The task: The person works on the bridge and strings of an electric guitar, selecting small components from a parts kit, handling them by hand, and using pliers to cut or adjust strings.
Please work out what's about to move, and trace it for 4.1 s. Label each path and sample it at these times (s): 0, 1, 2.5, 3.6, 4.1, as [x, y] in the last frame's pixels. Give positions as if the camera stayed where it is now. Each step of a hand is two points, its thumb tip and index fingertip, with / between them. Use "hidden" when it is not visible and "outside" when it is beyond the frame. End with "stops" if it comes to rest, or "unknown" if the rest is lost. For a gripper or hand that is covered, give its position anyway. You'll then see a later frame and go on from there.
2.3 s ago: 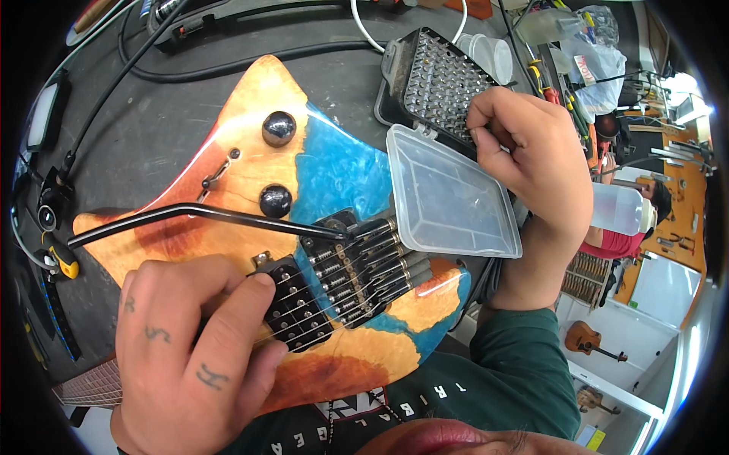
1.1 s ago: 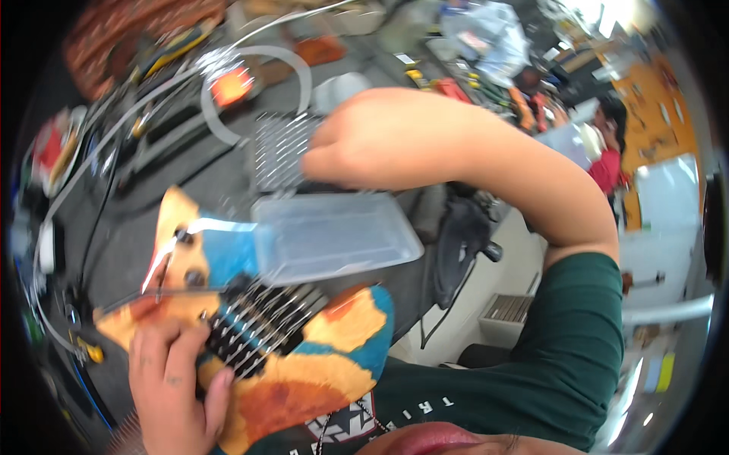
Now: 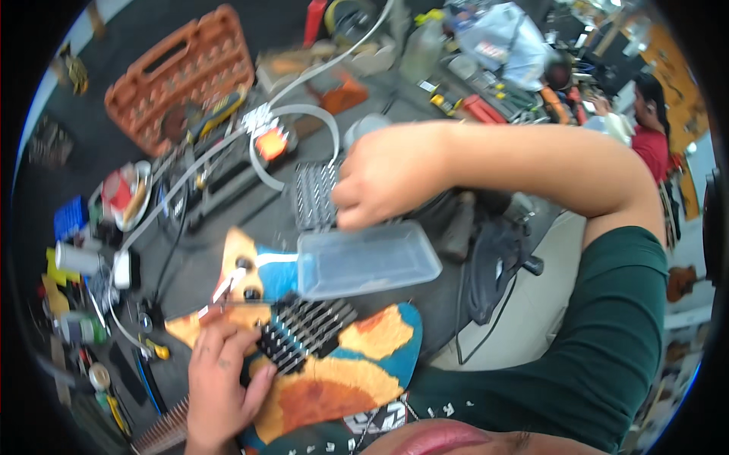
right hand: [370, 210]/[369, 200] [385, 196]/[370, 192] [376, 199]/[362, 197] [375, 208]/[359, 199] [380, 207]/[366, 201]

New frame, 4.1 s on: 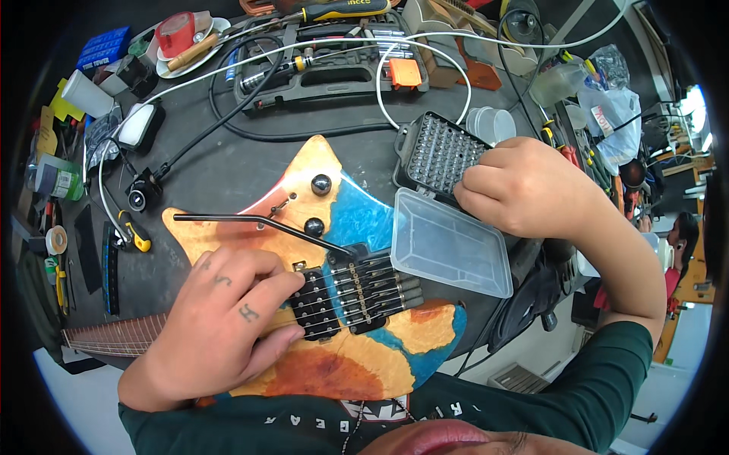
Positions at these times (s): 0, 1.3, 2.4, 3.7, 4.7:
grey-handled pliers: hidden hidden [447, 88] [427, 163] [427, 130]
left hand: [286, 334]/[295, 284] [342, 29]/[333, 28] [438, 130]/[445, 126] [423, 176]/[406, 158] [448, 124]/[392, 131]
right hand: [491, 206]/[486, 193] [572, 145]/[577, 148] [584, 135]/[583, 141] [556, 127]/[557, 134] [489, 158]/[495, 137]

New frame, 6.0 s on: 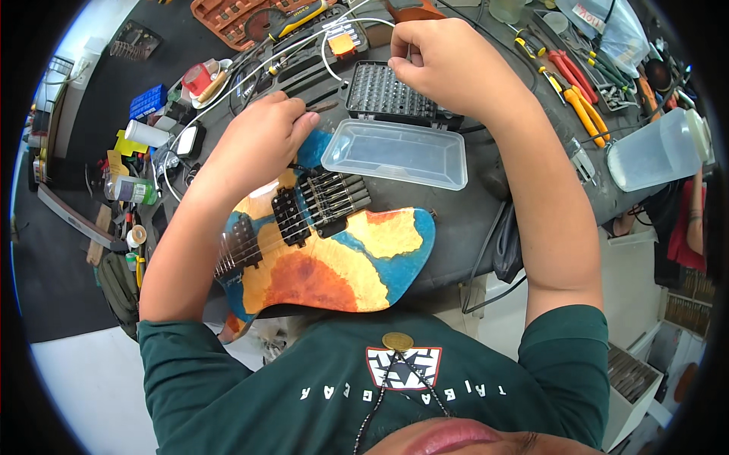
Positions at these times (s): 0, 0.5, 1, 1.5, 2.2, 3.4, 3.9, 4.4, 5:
grey-handled pliers: [313, 109] [330, 111] [337, 106] [333, 97] [339, 107] hidden [239, 183] [216, 186] [174, 199]
small metal screwdriver bit: [410, 52] [408, 51] [407, 53] [408, 54] [405, 56] hidden hidden [312, 219] [344, 214]
left hand: [316, 117]/[297, 126] [318, 115]/[300, 125] [322, 110]/[300, 109] [326, 104]/[303, 104] [331, 115]/[305, 110] [265, 130]/[254, 161] [271, 231]/[274, 214] [235, 225]/[250, 207] [194, 224]/[205, 215]
right hand: [399, 63]/[406, 57] [396, 57]/[408, 55] [397, 59]/[407, 58] [396, 58]/[407, 59] [396, 61]/[406, 60] [381, 101]/[377, 92] [299, 212]/[293, 202] [319, 224]/[315, 213] [354, 221]/[349, 210]

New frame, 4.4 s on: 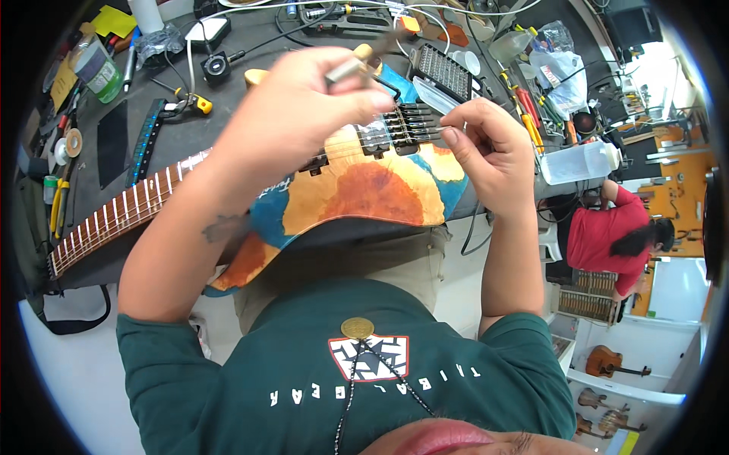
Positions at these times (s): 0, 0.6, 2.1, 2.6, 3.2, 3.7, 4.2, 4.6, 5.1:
grey-handled pliers: [367, 61] [292, 44] [324, 56] stops
small metal screwdriver bit: [436, 130] [413, 144] [419, 138] [413, 138] [409, 138] [410, 140] [412, 140] [410, 138] [406, 136]
left hand: [388, 104]/[383, 98] [322, 82]/[319, 83] [343, 101]/[305, 109] [340, 104]/[304, 110] [341, 104]/[309, 111] stops
right hand: [443, 135]/[446, 126] [422, 150]/[425, 140] [431, 140]/[430, 132] [422, 142]/[425, 134] stops

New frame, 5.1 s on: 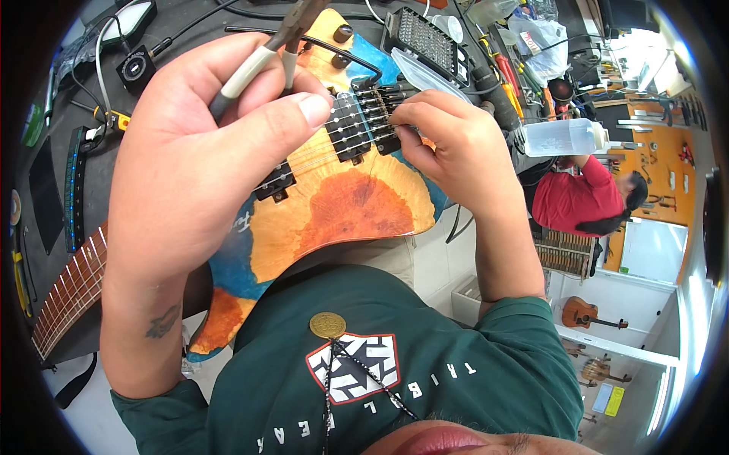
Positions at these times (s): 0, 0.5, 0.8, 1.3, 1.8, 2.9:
left hand: [319, 110]/[269, 126] [319, 112]/[288, 120] [322, 113]/[267, 131] [320, 112]/[263, 132] stops

